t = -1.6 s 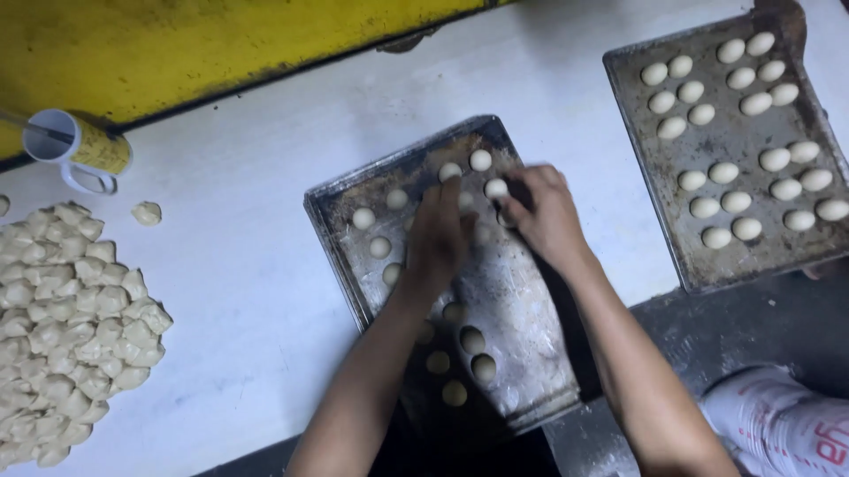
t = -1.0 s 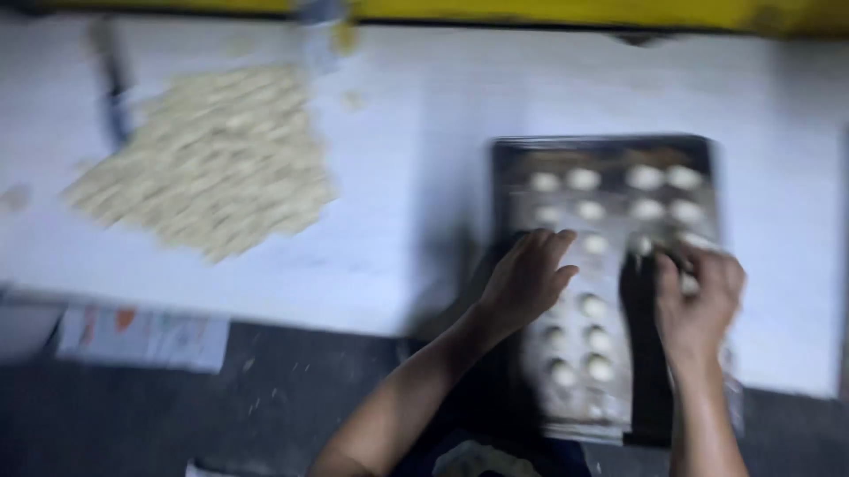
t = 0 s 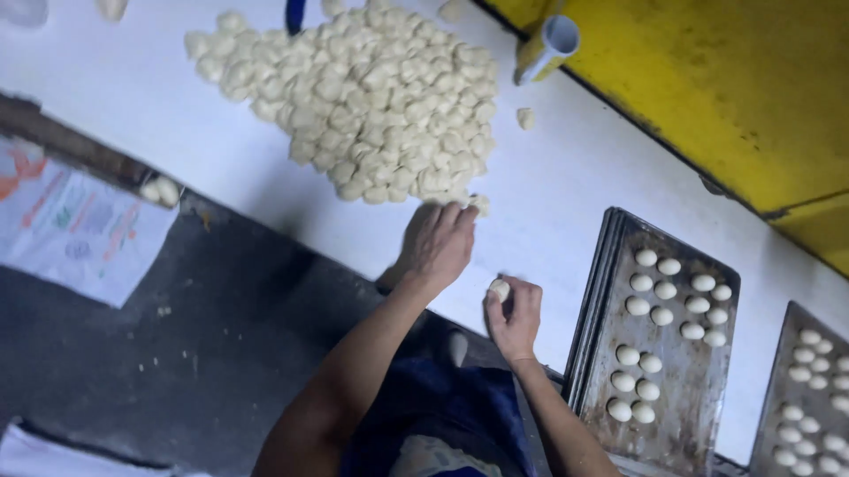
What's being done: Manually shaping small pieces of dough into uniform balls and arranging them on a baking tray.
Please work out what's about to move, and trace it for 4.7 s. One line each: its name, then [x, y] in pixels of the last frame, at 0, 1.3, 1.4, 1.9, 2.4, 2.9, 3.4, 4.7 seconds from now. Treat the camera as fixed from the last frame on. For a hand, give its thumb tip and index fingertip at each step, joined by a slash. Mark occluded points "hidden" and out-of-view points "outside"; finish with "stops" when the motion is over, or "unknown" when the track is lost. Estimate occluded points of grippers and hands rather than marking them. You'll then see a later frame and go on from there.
dough ball: [499, 289] hidden hidden hidden hidden hidden hidden [675, 380]
left hand: [474, 226]/[475, 212] [481, 280]/[487, 269] [454, 256]/[452, 252] [478, 237]/[477, 225] [512, 227]/[510, 220] [498, 247]/[499, 236] [475, 267]/[479, 254] [613, 357]/[621, 348]
right hand: [490, 291]/[505, 279] [518, 293]/[521, 285] [527, 284]/[529, 285] [530, 260]/[532, 254] [530, 244]/[534, 242] [522, 260]/[525, 252] [519, 298]/[521, 285] [694, 382]/[693, 372]

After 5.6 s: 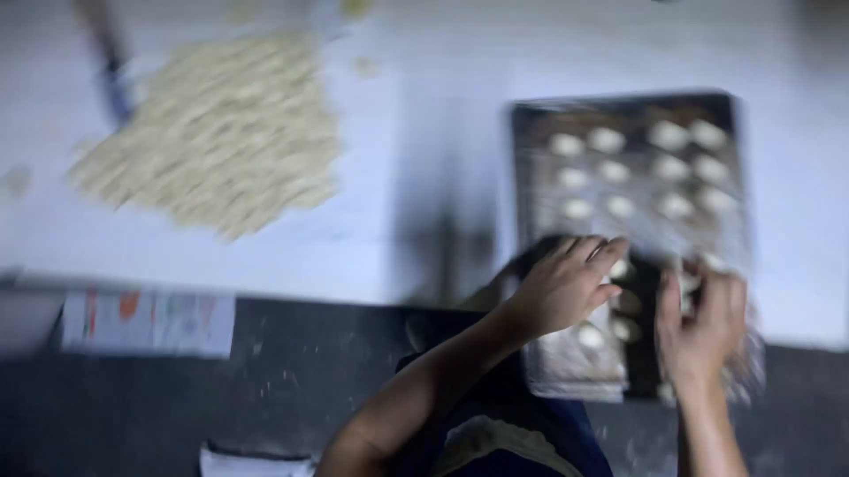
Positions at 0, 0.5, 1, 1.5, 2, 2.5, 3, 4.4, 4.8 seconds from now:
left hand: [617, 293]/[629, 240] [322, 258]/[317, 253] [287, 207]/[276, 191] [357, 234]/[354, 237] [378, 237]/[377, 232] [371, 238]/[371, 227] [365, 251]/[367, 238] [360, 251]/[359, 241] [395, 231]/[391, 224]
right hand: [671, 276]/[687, 264] [317, 202]/[336, 185] [394, 265]/[395, 250] [402, 212]/[416, 212] [405, 219]/[415, 216] [413, 233]/[419, 224] [417, 260]/[421, 245] [430, 247]/[434, 243] [419, 260]/[419, 246]

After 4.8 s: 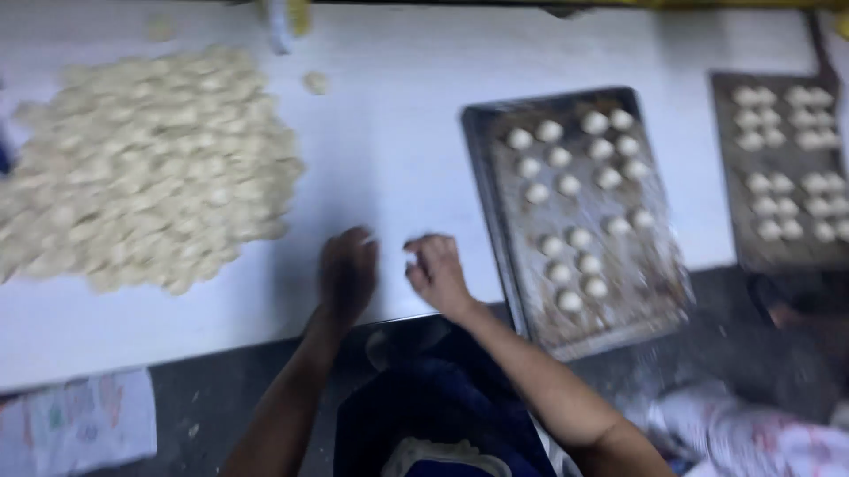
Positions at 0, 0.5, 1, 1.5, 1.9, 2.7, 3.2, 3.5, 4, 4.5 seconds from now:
dough ball: hidden [601, 284] [645, 245] [648, 250] stops
left hand: [376, 242]/[369, 236] [516, 302]/[516, 286] [618, 261]/[619, 246] [617, 286]/[621, 245] [281, 295]/[277, 304] [203, 237]/[202, 229] [359, 300]/[356, 291] [354, 235]/[353, 232] [361, 229]/[357, 221] [352, 244]/[349, 232]
right hand: [409, 265]/[406, 251] [591, 285]/[591, 277] [640, 253]/[649, 238] [651, 253]/[677, 228] [314, 283]/[319, 272] [419, 269]/[424, 257] [403, 264]/[402, 258] [390, 215]/[395, 211] [385, 224]/[392, 216] [394, 236]/[399, 229]

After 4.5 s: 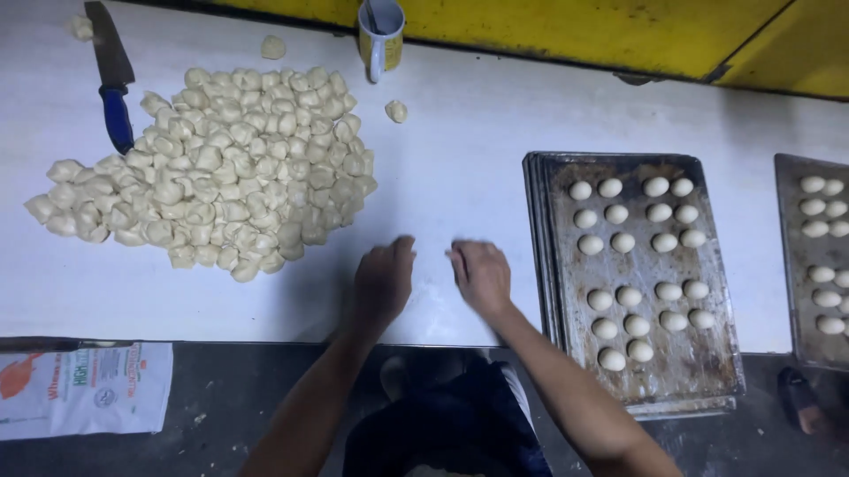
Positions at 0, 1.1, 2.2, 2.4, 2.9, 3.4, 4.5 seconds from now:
dough ball: hidden hidden hidden hidden [560, 372] hidden [658, 347]
dough ball: hidden hidden hidden [487, 312] [661, 424] [706, 355] [693, 345]
left hand: [411, 254]/[410, 242] [409, 275]/[403, 274] [431, 273]/[427, 261] [401, 313]/[413, 294] [584, 389]/[589, 368] [681, 363]/[674, 347] [570, 384]/[567, 361]
right hand: [450, 254]/[455, 248] [469, 269]/[473, 261] [459, 301]/[462, 291] [491, 322]/[483, 303] [668, 441]/[678, 421] [722, 364]/[723, 350] [733, 369]/[733, 361]

